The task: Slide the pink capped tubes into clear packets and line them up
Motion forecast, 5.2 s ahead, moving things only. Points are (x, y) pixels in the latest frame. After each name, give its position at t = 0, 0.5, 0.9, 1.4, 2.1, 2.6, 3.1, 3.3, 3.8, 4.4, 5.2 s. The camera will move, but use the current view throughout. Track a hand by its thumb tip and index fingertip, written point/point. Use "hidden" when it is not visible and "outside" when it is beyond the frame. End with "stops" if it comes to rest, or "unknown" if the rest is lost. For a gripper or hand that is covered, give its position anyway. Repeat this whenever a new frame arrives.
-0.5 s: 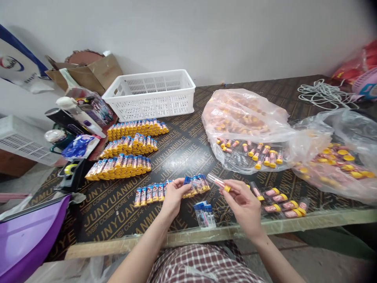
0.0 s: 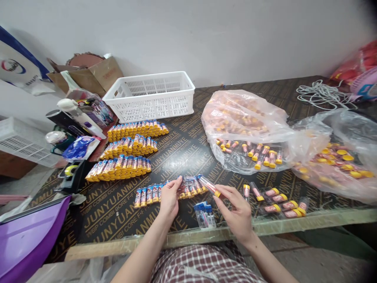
pink tube with yellow cap: (210, 187) (201, 196) (205, 208) (205, 208) (166, 191) hidden hidden hidden hidden hidden hidden
clear packet with blue top: (187, 182) (196, 190) (202, 199) (202, 199) (169, 185) hidden hidden hidden hidden hidden hidden
pink tube with yellow cap: (246, 192) (246, 192) (246, 192) (246, 192) (246, 192) (246, 192) (246, 193) (242, 189) (221, 187) (208, 187) (204, 208)
clear packet with blue top: hidden hidden hidden hidden hidden hidden (202, 214) (203, 214) (191, 185) (188, 184) (201, 198)
left hand: (183, 178)/(183, 182) (196, 184)/(195, 181) (207, 198)/(207, 199) (208, 198)/(209, 197) (179, 186)/(174, 185) (177, 188)/(173, 190) (198, 208)/(197, 213) (198, 209)/(198, 214) (196, 191)/(190, 185) (184, 178)/(185, 185) (207, 200)/(208, 196)
right hand: (218, 198)/(214, 188) (210, 202)/(204, 188) (211, 215)/(203, 185) (212, 217)/(206, 185) (201, 209)/(208, 174) (226, 183)/(229, 167) (242, 183)/(246, 178) (240, 187)/(240, 179) (225, 190)/(223, 184) (217, 199)/(213, 191) (209, 213)/(204, 184)

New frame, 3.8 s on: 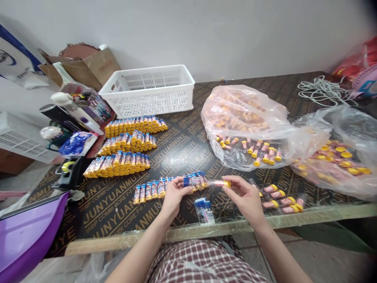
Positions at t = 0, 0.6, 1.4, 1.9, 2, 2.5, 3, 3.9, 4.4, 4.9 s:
pink tube with yellow cap: (220, 183) (207, 184) (204, 204) (206, 204) (206, 204) (204, 203) (149, 188) hidden hidden hidden
clear packet with blue top: (191, 182) (188, 180) (201, 194) (203, 195) (203, 195) (201, 194) (150, 184) hidden hidden hidden
pink tube with yellow cap: (256, 189) (256, 189) (256, 189) (256, 189) (256, 189) (256, 189) (256, 189) (253, 181) (228, 186) (211, 186)
clear packet with blue top: hidden hidden hidden hidden hidden hidden hidden (202, 210) (193, 182) (189, 181)
left hand: (195, 187)/(190, 181) (183, 175)/(184, 182) (206, 196)/(208, 193) (208, 198)/(208, 195) (208, 198)/(208, 195) (207, 198)/(206, 195) (160, 184)/(152, 184) (197, 205)/(198, 209) (197, 189)/(191, 181) (185, 175)/(184, 179)
right hand: (224, 186)/(223, 180) (217, 196)/(212, 187) (209, 209)/(204, 181) (210, 212)/(207, 181) (210, 212)/(207, 181) (206, 212)/(205, 180) (225, 186)/(236, 164) (248, 180)/(249, 176) (221, 183)/(224, 175) (215, 192)/(210, 182)

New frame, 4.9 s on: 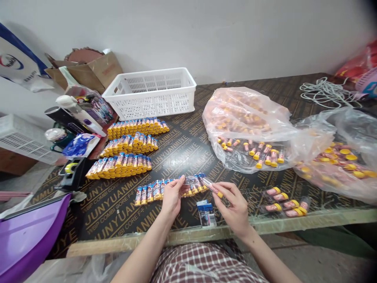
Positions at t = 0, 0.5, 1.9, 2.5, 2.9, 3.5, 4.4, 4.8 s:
pink tube with yellow cap: (213, 189) (201, 196) (147, 191) hidden hidden hidden hidden hidden
clear packet with blue top: (191, 183) (194, 187) (147, 187) hidden hidden hidden hidden hidden
pink tube with yellow cap: (273, 191) (273, 191) (273, 191) (273, 191) (275, 190) (234, 182) (198, 190) (203, 202)
clear packet with blue top: hidden hidden hidden hidden (205, 213) (200, 191) (189, 182) (199, 193)
left hand: (187, 177)/(185, 182) (193, 181)/(192, 177) (162, 185)/(155, 185) (200, 206)/(198, 206) (201, 205)/(202, 209) (202, 196)/(195, 189) (186, 177)/(187, 179) (202, 193)/(204, 191)
right hand: (217, 194)/(212, 184) (210, 202)/(200, 191) (216, 197)/(222, 170) (242, 182)/(241, 171) (273, 192)/(267, 186) (234, 183)/(235, 177) (211, 200)/(203, 193) (209, 207)/(206, 181)

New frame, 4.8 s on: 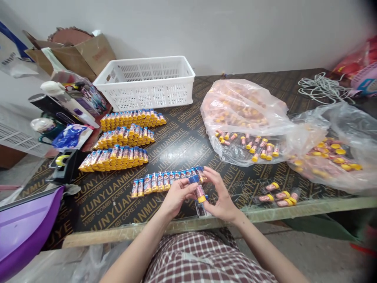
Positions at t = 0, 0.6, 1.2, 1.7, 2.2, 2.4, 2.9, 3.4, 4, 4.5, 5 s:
pink tube with yellow cap: (200, 193) (203, 200) (199, 198) (135, 188) hidden hidden hidden hidden hidden hidden hidden
clear packet with blue top: (196, 185) (200, 191) (197, 190) (136, 184) hidden hidden hidden hidden hidden hidden hidden
pink tube with yellow cap: (272, 187) (272, 187) (272, 187) (272, 187) (272, 187) (272, 187) (249, 178) (215, 174) (203, 181) (199, 190) (204, 199)
clear packet with blue top: hidden hidden hidden hidden hidden (201, 203) (202, 204) (189, 171) (189, 174) (194, 180) (201, 190)
left hand: (199, 185)/(201, 183) (205, 194)/(205, 191) (202, 192)/(202, 190) (146, 182)/(139, 186) (200, 200)/(198, 200) (197, 198)/(196, 202) (198, 199)/(199, 204) (190, 171)/(186, 170) (183, 168)/(183, 173) (197, 179)/(198, 178) (208, 194)/(207, 192)
right hand: (206, 198)/(203, 173) (208, 207)/(203, 178) (202, 205)/(199, 176) (244, 174)/(248, 161) (261, 173)/(260, 165) (279, 180)/(277, 174) (248, 181)/(248, 178) (220, 182)/(218, 173) (211, 189)/(206, 181) (207, 193)/(206, 174) (209, 206)/(203, 177)

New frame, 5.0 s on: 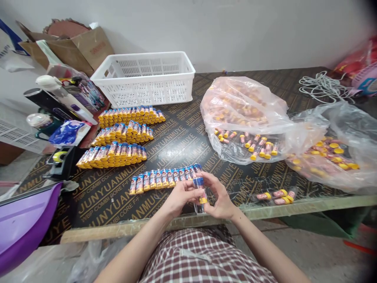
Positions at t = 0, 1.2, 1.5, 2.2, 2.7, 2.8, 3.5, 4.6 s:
pink tube with yellow cap: (202, 196) (128, 187) hidden hidden hidden hidden hidden hidden
clear packet with blue top: (199, 187) (130, 182) hidden hidden hidden hidden hidden hidden
pink tube with yellow cap: (264, 196) (264, 196) (264, 196) (264, 196) (218, 203) (216, 205) (215, 175) (206, 195)
clear packet with blue top: hidden hidden hidden (200, 201) (200, 202) (200, 199) (191, 173) (202, 186)
pink tube with yellow cap: (280, 193) (280, 193) (280, 193) (279, 194) (228, 188) (228, 191) hidden (232, 188)
pink tube with yellow cap: (291, 196) (291, 196) (291, 196) (290, 190) hidden hidden hidden (240, 193)
pink tube with yellow cap: (283, 200) (283, 200) (283, 200) (282, 201) hidden hidden hidden (241, 204)
left hand: (205, 192)/(205, 190) (139, 181)/(132, 186) (137, 176)/(135, 184) (196, 195)/(195, 200) (196, 197)/(195, 201) (198, 196)/(195, 199) (187, 168)/(185, 171) (208, 186)/(205, 184)
right hand: (207, 203)/(201, 175) (213, 183)/(219, 160) (219, 180)/(224, 160) (276, 183)/(280, 183) (222, 192)/(223, 183) (220, 198)/(219, 185) (220, 183)/(218, 174) (210, 202)/(203, 174)

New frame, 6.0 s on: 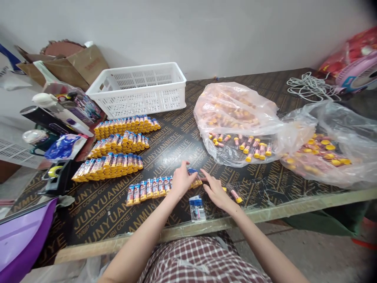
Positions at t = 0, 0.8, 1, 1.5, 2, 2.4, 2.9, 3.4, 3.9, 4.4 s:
pink tube with yellow cap: (224, 190) (224, 190) (221, 193) (210, 181) (192, 183) (186, 191) (194, 202) (194, 201) (189, 181) hidden
clear packet with blue top: hidden (197, 206) (198, 205) (186, 178) (184, 178) (189, 181) (198, 192) (197, 192) (189, 175) hidden
left hand: (197, 172)/(193, 164) (193, 201)/(192, 206) (192, 201)/(192, 205) (189, 182)/(185, 177) (180, 171)/(179, 175) (189, 176)/(188, 171) (204, 193)/(202, 193) (202, 191)/(200, 190) (194, 172)/(186, 166) (192, 203)/(190, 205)
right hand: (206, 184)/(200, 169) (218, 186)/(222, 180) (216, 188)/(218, 183) (219, 180)/(217, 173) (212, 192)/(210, 185) (206, 195)/(199, 188) (207, 208)/(198, 180) (204, 209)/(200, 178) (202, 179)/(204, 165) (224, 185)/(230, 183)

